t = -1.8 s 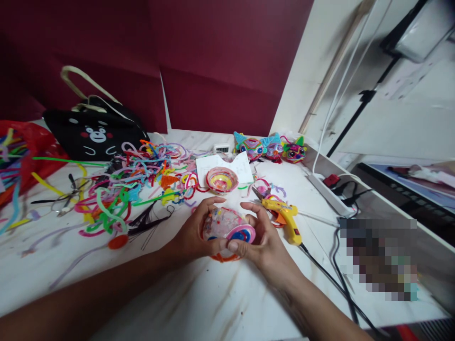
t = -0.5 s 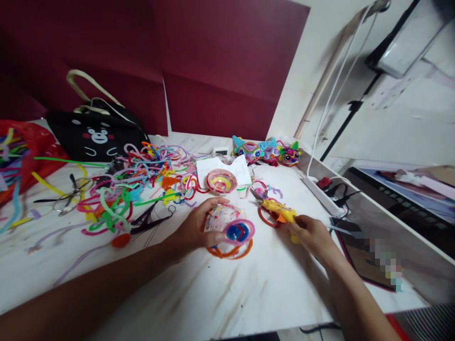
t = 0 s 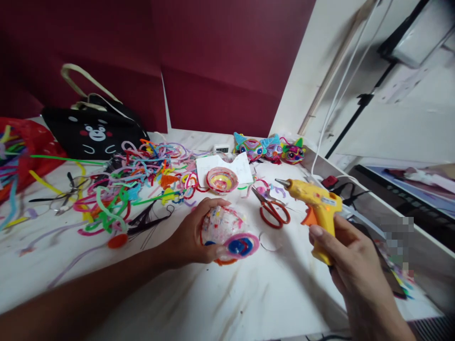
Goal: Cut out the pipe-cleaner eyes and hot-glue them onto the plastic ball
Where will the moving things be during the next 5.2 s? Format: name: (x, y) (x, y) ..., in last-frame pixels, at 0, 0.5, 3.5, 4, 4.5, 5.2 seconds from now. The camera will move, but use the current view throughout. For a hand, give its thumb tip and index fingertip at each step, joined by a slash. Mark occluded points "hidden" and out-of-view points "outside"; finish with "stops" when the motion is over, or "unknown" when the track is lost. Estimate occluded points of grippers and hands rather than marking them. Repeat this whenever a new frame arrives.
paint-speckled plastic ball with pipe-cleaner face: (225, 232) (228, 243) (233, 259) (234, 259) (235, 257) (235, 249)
yellow hot glue gun: (318, 200) (325, 255) hidden hidden hidden (337, 281)
left hand: (228, 254)/(227, 208) (229, 267)/(235, 217) (233, 286)/(244, 231) (234, 287)/(243, 230) (232, 285)/(243, 229) (235, 277)/(242, 222)
right hand: (309, 226)/(312, 221) (305, 269)/(304, 257) unknown

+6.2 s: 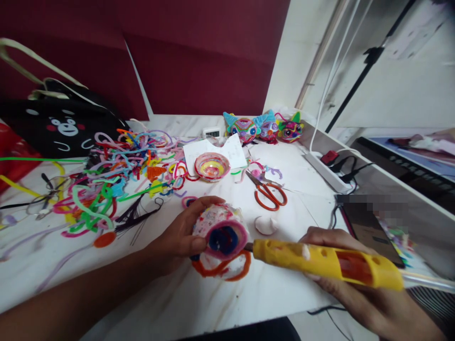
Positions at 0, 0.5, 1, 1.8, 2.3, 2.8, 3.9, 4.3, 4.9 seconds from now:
yellow hot glue gun: (326, 262) (321, 257) (319, 241) (315, 253) (314, 239) (306, 235) (318, 252) (307, 233) (282, 193)
left hand: (207, 256)/(221, 204) (206, 242)/(220, 202) (207, 236)/(222, 203) (210, 232)/(222, 203) (208, 234)/(223, 204) (206, 237)/(224, 206) (205, 235)/(222, 205) (204, 236)/(223, 204) (212, 238)/(219, 200)
right hand: (314, 277)/(308, 245) (311, 268)/(304, 241) (305, 259)/(300, 246) (306, 270)/(299, 244) (302, 257)/(297, 242) (296, 253)/(289, 238) (303, 267)/(297, 254) (298, 257)/(293, 254) (276, 203)/(283, 206)

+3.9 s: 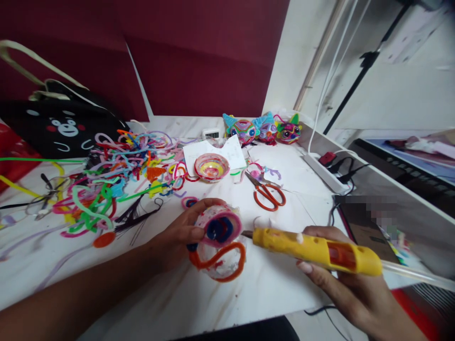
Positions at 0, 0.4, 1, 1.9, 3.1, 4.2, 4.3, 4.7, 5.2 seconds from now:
paint-speckled plastic ball with pipe-cleaner face: (218, 242) (219, 240) (216, 232) (216, 232) (205, 212) (202, 209) (201, 210) (202, 210) (202, 213)
yellow hot glue gun: (316, 251) (305, 232) (281, 194) (274, 191) stops
left hand: (204, 234)/(221, 205) (204, 234)/(222, 204) (211, 236)/(219, 200) (221, 252)/(217, 202) (204, 218)/(205, 183) (206, 228)/(202, 187) (205, 229)/(201, 187) (207, 226)/(201, 187) (206, 231)/(195, 192)
right hand: (301, 266)/(295, 252) (296, 255)/(291, 252) (274, 203)/(282, 206) (239, 236)/(243, 218) (218, 200)/(220, 197) (217, 209)/(220, 208) stops

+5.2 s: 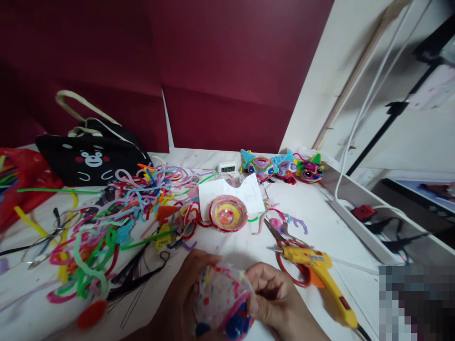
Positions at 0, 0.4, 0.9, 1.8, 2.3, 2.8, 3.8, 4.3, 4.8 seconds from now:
paint-speckled plastic ball with pipe-cleaner face: (223, 301) (223, 303) (226, 302) (255, 223) (238, 212) (242, 213) (245, 211) stops
left hand: (226, 331)/(216, 264) (224, 329)/(212, 263) (219, 320)/(211, 259) (262, 236)/(240, 173) (247, 225)/(229, 169) (245, 220)/(245, 184) (243, 226)/(260, 203) (243, 225)/(260, 201) (243, 223)/(257, 199)
right hand: (246, 307)/(243, 291) (248, 308)/(244, 292) (249, 304)/(242, 288) (304, 211)/(280, 197) (277, 205)/(262, 191) (275, 201)/(267, 192) (272, 201)/(267, 196) (271, 201)/(266, 196) (269, 197)/(264, 195)

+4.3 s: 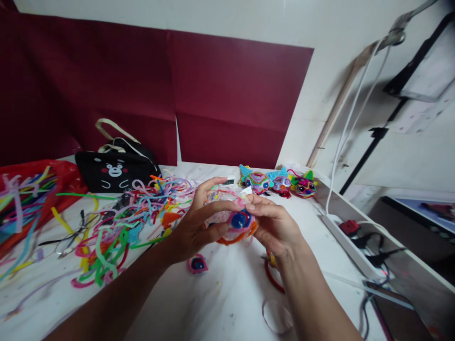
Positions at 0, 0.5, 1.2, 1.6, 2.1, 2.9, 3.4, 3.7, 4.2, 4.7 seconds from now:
left hand: (228, 226)/(240, 209) (227, 224)/(239, 207) (228, 225)/(238, 206) (227, 224)/(238, 206) (229, 223)/(239, 206) (228, 219)/(236, 201) (224, 213)/(233, 198) (222, 209)/(231, 196) (223, 209)/(229, 194) (225, 209)/(223, 185)
right hand: (247, 208)/(246, 205) (246, 206)/(245, 205) (245, 205)/(245, 205) (245, 205)/(244, 205) (244, 205)/(245, 205) (246, 201)/(241, 198) (249, 206)/(238, 192) (238, 223)/(232, 191) (225, 220)/(230, 194) (227, 220)/(231, 194)

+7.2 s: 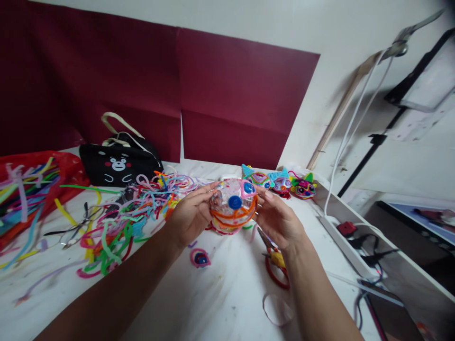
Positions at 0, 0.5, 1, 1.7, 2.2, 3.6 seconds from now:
paint-speckled plastic ball with pipe-cleaner face: (232, 205) (235, 206) (257, 226) (263, 252) stops
left hand: (216, 195)/(221, 180) (216, 195)/(226, 181) (226, 204)/(231, 195) (201, 267)/(209, 253) (205, 266)/(205, 259) (206, 271)/(211, 258)
right hand: (263, 194)/(252, 187) (253, 224)/(248, 202) (276, 256)/(271, 229) (282, 281)/(277, 251) (279, 281)/(275, 259) (278, 280)/(275, 254)

